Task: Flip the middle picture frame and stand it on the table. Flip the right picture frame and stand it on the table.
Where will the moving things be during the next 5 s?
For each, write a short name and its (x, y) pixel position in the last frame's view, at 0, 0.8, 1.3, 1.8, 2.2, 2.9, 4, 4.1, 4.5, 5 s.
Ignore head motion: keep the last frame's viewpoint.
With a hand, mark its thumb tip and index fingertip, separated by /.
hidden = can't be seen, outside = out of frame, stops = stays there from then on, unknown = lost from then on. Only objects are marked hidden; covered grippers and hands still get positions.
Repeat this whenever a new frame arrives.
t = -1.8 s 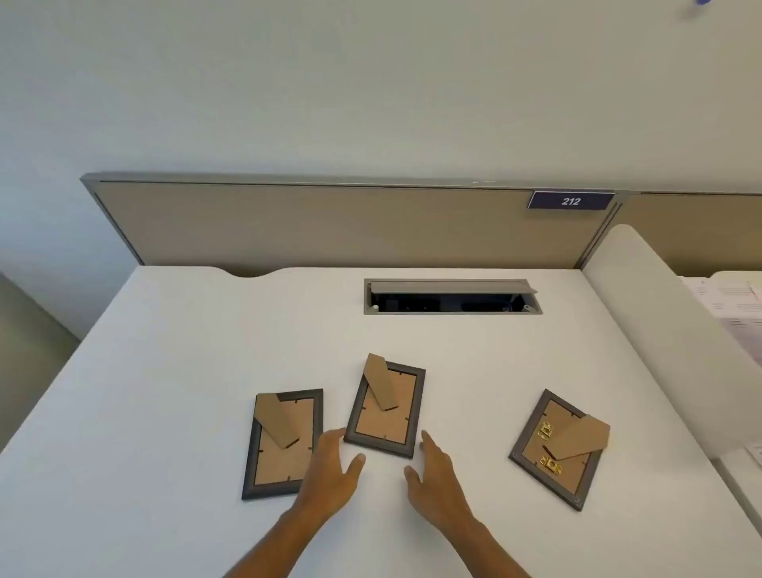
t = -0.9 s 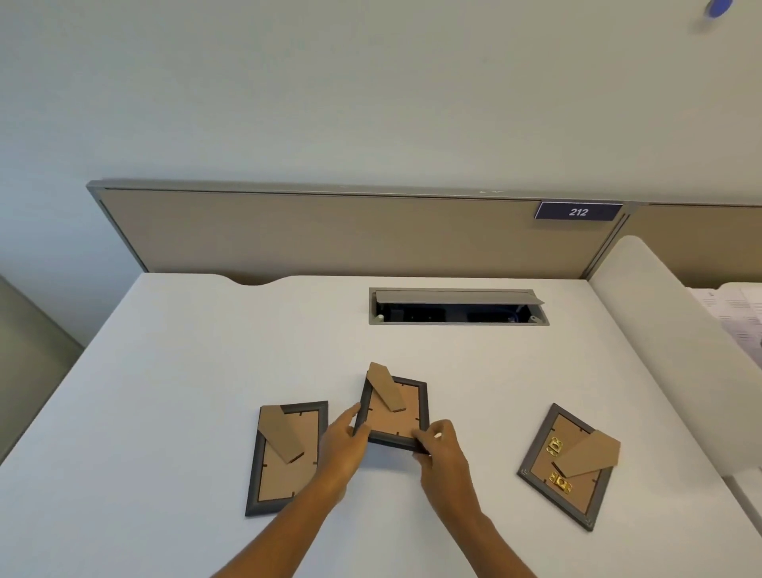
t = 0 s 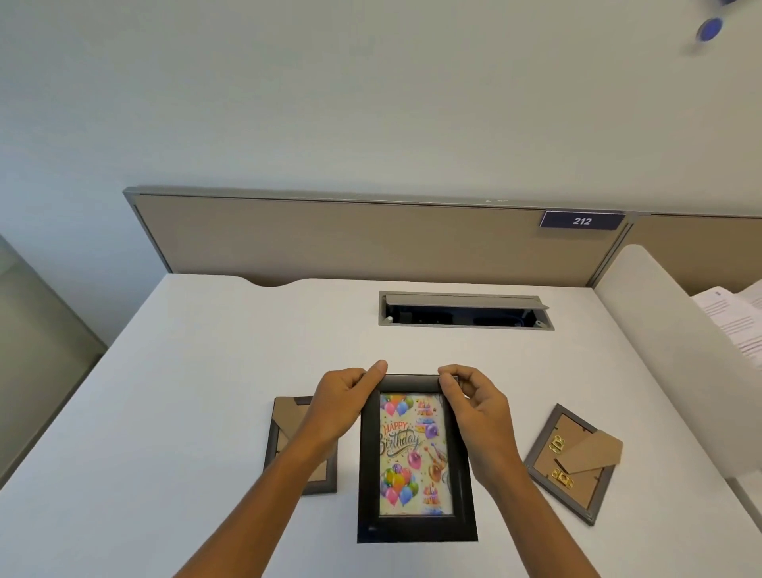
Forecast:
black picture frame with birthday print: (416, 456) (420, 458) (454, 466) (481, 438) (486, 435) (483, 439) stops
left hand: (379, 367)/(375, 399) (380, 361)/(384, 386) (424, 377)/(427, 402) (467, 369)/(476, 377) (467, 375)/(479, 382) (468, 381)/(473, 393) (485, 481)/(430, 436) (486, 482)/(431, 438) (499, 485)/(438, 440) (493, 479)/(441, 436)
right hand: (448, 376)/(446, 374) (460, 387)/(440, 403) (495, 417)/(462, 441) (511, 418)/(488, 428) (516, 417)/(495, 423) (510, 426)/(488, 433) (613, 513)/(548, 430) (614, 510)/(545, 430) (608, 502)/(531, 442) (612, 507)/(536, 435)

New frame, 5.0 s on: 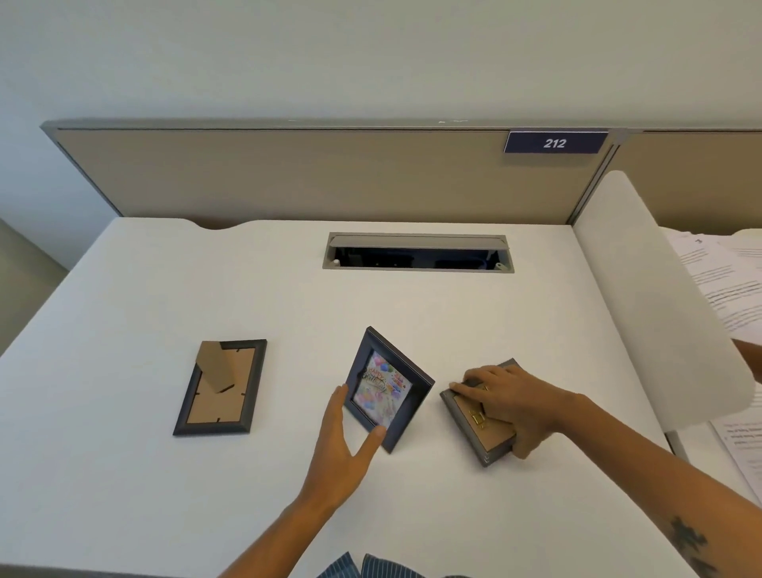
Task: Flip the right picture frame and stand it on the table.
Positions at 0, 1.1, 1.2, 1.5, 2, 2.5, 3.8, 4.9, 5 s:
black picture frame with flower print: (491, 412) (542, 440) (551, 440) (562, 448) (527, 432) (516, 430) (503, 403) (496, 411) (495, 411)
left hand: (382, 428)/(343, 383) (500, 477)/(457, 363) (515, 496)/(470, 369) (540, 508)/(491, 375) (581, 517)/(498, 357) (576, 504)/(526, 367) (520, 457)/(483, 351) (516, 466)/(474, 367) (518, 470)/(472, 373)

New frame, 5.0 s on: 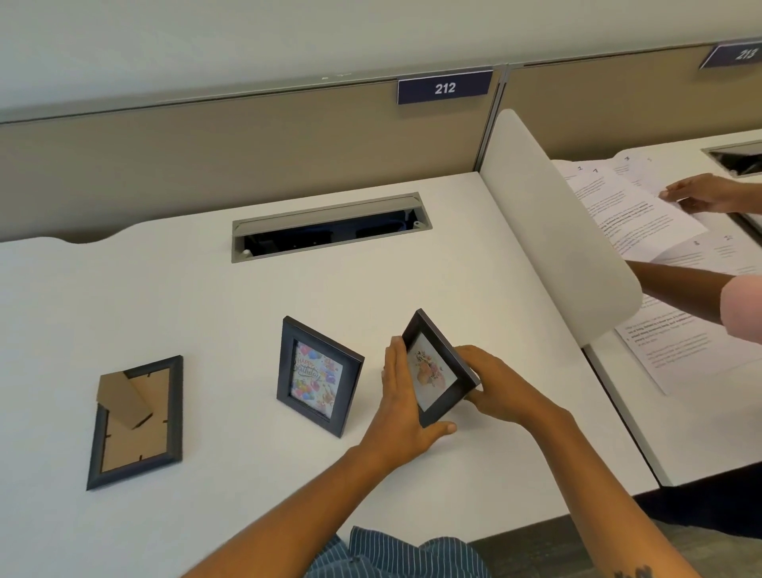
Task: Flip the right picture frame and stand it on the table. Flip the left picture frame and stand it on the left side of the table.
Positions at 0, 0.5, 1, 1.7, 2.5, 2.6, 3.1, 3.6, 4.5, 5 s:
brown picture frame with donut print: (137, 420) (137, 420) (137, 420) (137, 420) (137, 420) (139, 420) (140, 416) (130, 406) (107, 471) (102, 473)
left hand: (460, 420)/(403, 338) (417, 494)/(377, 407) (296, 536)/(259, 456) (159, 519)/(102, 466) (113, 470)/(75, 446) (115, 468)/(79, 446) (105, 458)/(89, 441) (89, 460)/(80, 433) (15, 420)/(29, 422) (13, 423)/(28, 422)
right hand: (453, 392)/(439, 351) (455, 434)/(481, 369) (404, 485)/(444, 427) (249, 498)/(262, 430) (142, 470)/(172, 408) (138, 475)/(169, 408) (152, 473)/(166, 408) (158, 430)/(143, 404) (81, 387)/(102, 406) (78, 388)/(76, 432)

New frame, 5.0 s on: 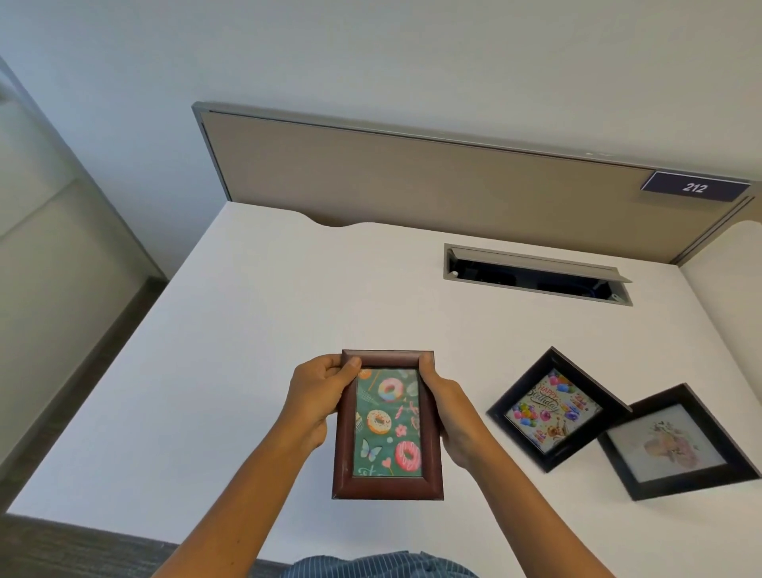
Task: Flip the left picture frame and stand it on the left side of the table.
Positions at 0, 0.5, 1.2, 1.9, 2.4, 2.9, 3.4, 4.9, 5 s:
brown picture frame with donut print: (388, 423) (403, 410) (442, 387) (448, 395) (447, 395) (431, 374) (348, 308) (236, 206) (236, 206)
left hand: (356, 358)/(359, 361) (380, 351)/(380, 347) (425, 345)/(430, 337) (430, 353)/(432, 348) (417, 369)/(421, 365) (400, 353)/(405, 348) (318, 299)/(322, 296) (209, 205)/(210, 204) (212, 204)/(207, 203)
right hand: (425, 350)/(390, 382) (446, 359)/(412, 375) (471, 368)/(450, 371) (471, 382)/(455, 384) (472, 397)/(463, 393) (450, 371)/(443, 367) (367, 296)/(363, 296) (250, 203)/(246, 199) (250, 209)/(254, 204)

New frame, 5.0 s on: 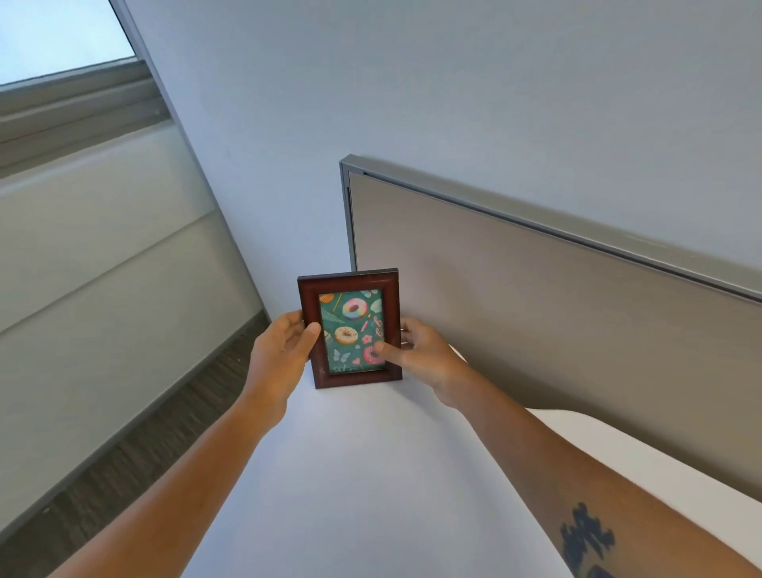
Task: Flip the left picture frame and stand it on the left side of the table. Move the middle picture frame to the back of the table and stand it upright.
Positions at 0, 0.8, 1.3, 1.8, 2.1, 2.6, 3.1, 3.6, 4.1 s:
left hand: (314, 325)/(310, 315) outside/(300, 467) outside unknown
right hand: (372, 343)/(381, 328) outside outside unknown

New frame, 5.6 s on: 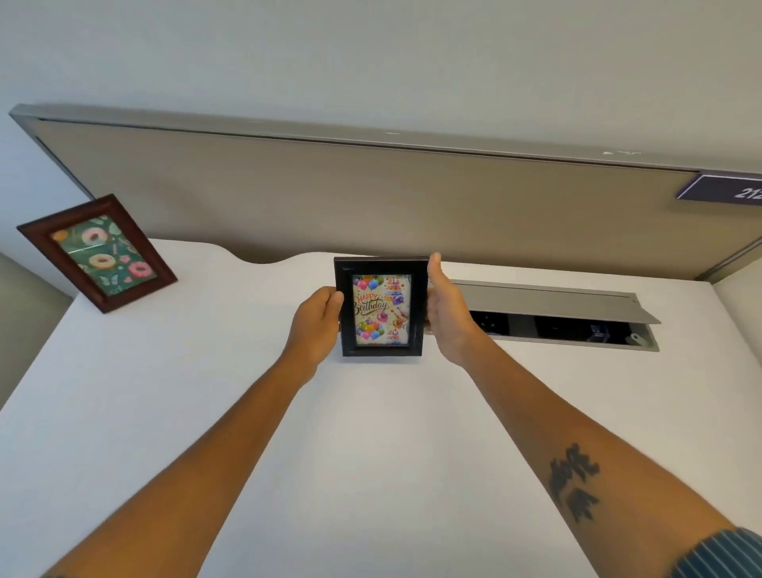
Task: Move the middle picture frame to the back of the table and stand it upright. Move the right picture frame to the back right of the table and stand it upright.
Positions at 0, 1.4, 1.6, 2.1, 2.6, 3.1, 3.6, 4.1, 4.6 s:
black picture frame with birthday print: (382, 307) (377, 283) stops
left hand: (336, 296)/(342, 299) (336, 299)/(316, 279) (348, 341)/(322, 306) (428, 519)/(384, 439) outside/(474, 567) outside outside/(657, 574) outside/(744, 544) outside/(751, 554)
right hand: (431, 258)/(403, 276) (415, 276)/(425, 271) (420, 330)/(444, 298) (467, 499)/(499, 436) outside outside outside outside outside

